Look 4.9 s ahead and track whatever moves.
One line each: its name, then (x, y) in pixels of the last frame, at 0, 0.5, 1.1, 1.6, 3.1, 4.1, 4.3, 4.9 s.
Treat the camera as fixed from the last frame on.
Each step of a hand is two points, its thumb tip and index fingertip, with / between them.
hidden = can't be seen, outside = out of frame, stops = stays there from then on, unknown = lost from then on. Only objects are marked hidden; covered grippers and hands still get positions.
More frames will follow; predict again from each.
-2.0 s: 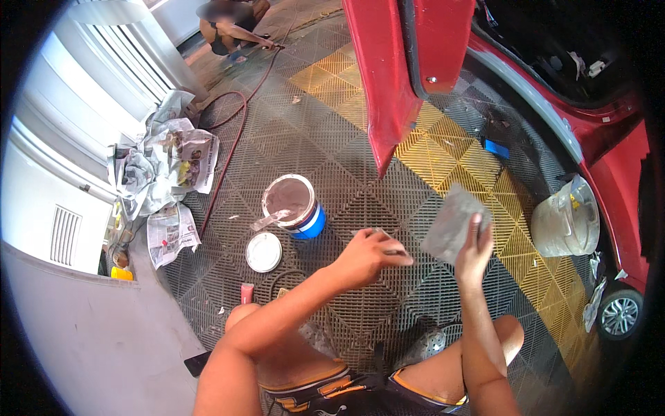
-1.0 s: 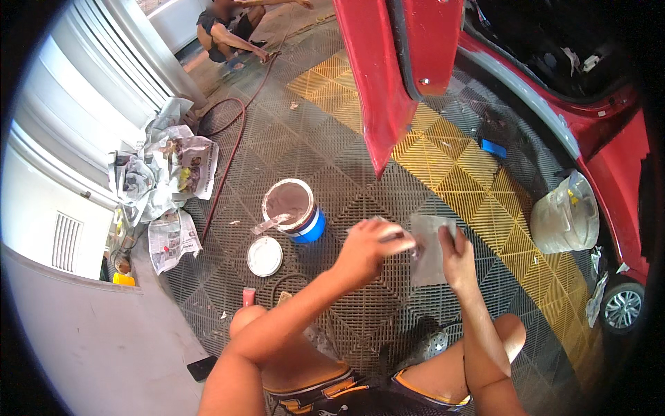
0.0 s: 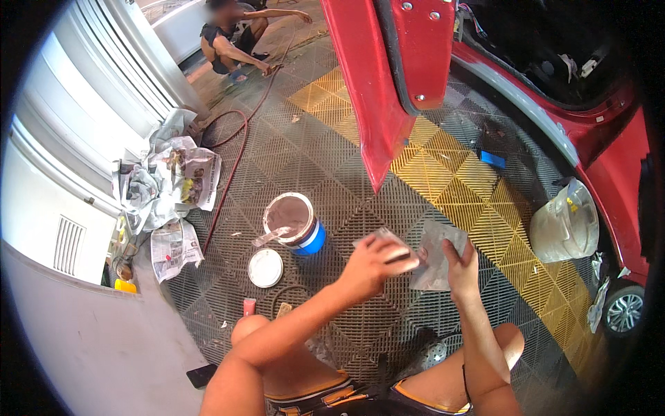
metal putty spreader: (387, 251) (401, 263) (383, 234) (388, 239) (396, 252) (383, 233) (383, 233) (403, 256)
metal putty spreader: (437, 256) (442, 251) (438, 250) (425, 258) (427, 252) (441, 244) (435, 248) (446, 237)
left hand: (388, 268)/(418, 260) (393, 283)/(423, 276) (384, 252)/(411, 240) (378, 257)/(407, 246) (385, 261)/(411, 258) (373, 252)/(403, 240) (373, 250)/(402, 240) (385, 279)/(418, 271)
right hand: (446, 240)/(448, 229) (460, 234)/(455, 234) (449, 237)/(449, 229) (433, 241)/(431, 239) (435, 234)/(435, 233) (450, 228)/(451, 220) (440, 231)/(444, 223) (456, 224)/(454, 220)

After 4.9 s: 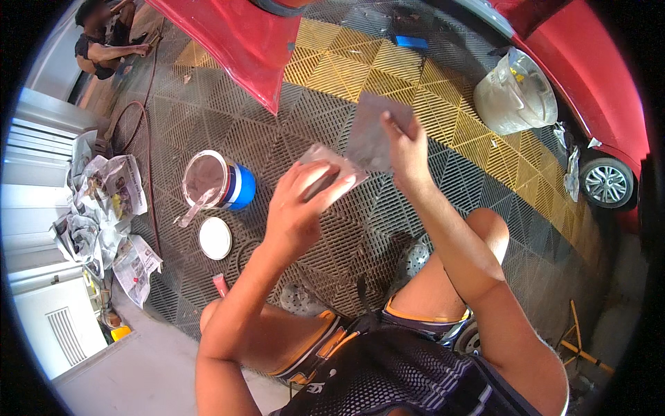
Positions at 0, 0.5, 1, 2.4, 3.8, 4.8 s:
metal putty spreader: (330, 172) (289, 153) (324, 168) (299, 162) (302, 155) (304, 164)
metal putty spreader: (378, 133) (371, 143) (358, 153) (361, 156) (355, 161) (367, 146)
left hand: (321, 203)/(352, 183) (277, 175)/(285, 148) (319, 193)/(328, 162) (308, 185)/(338, 168) (300, 183)/(333, 162) (288, 187)/(323, 165)
right hand: (384, 116)/(381, 112) (379, 119)/(373, 120) (368, 136)/(350, 132) (361, 135)/(361, 123) (356, 133)/(357, 137) (371, 123)/(355, 123)

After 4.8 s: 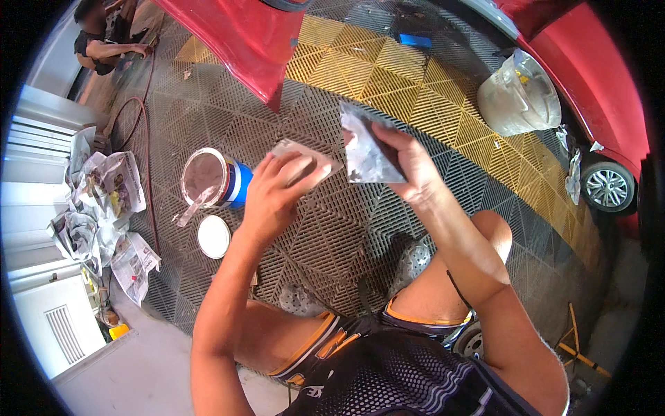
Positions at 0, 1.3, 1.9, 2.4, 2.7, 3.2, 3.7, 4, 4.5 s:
metal putty spreader: (304, 163) (295, 173) (326, 185) (317, 167) (327, 180) (322, 180) (289, 156) (319, 170) (318, 163)
metal putty spreader: (370, 146) (371, 155) (360, 166) (370, 155) (370, 135) (386, 119) (359, 157) (354, 175) (364, 160)
left hand: (288, 187)/(324, 165) (286, 196)/(310, 168) (323, 213)/(348, 192) (313, 196)/(335, 164) (316, 189)/(313, 154) (312, 206)/(342, 186) (290, 184)/(316, 160) (313, 194)/(339, 178) (314, 194)/(335, 169)
right hand: (375, 122)/(357, 122) (378, 130)/(373, 128) (361, 149)/(364, 143) (378, 132)/(362, 129) (380, 112)/(370, 114) (395, 102)/(394, 98) (366, 129)/(364, 123) (355, 146)/(363, 135) (374, 129)/(361, 130)

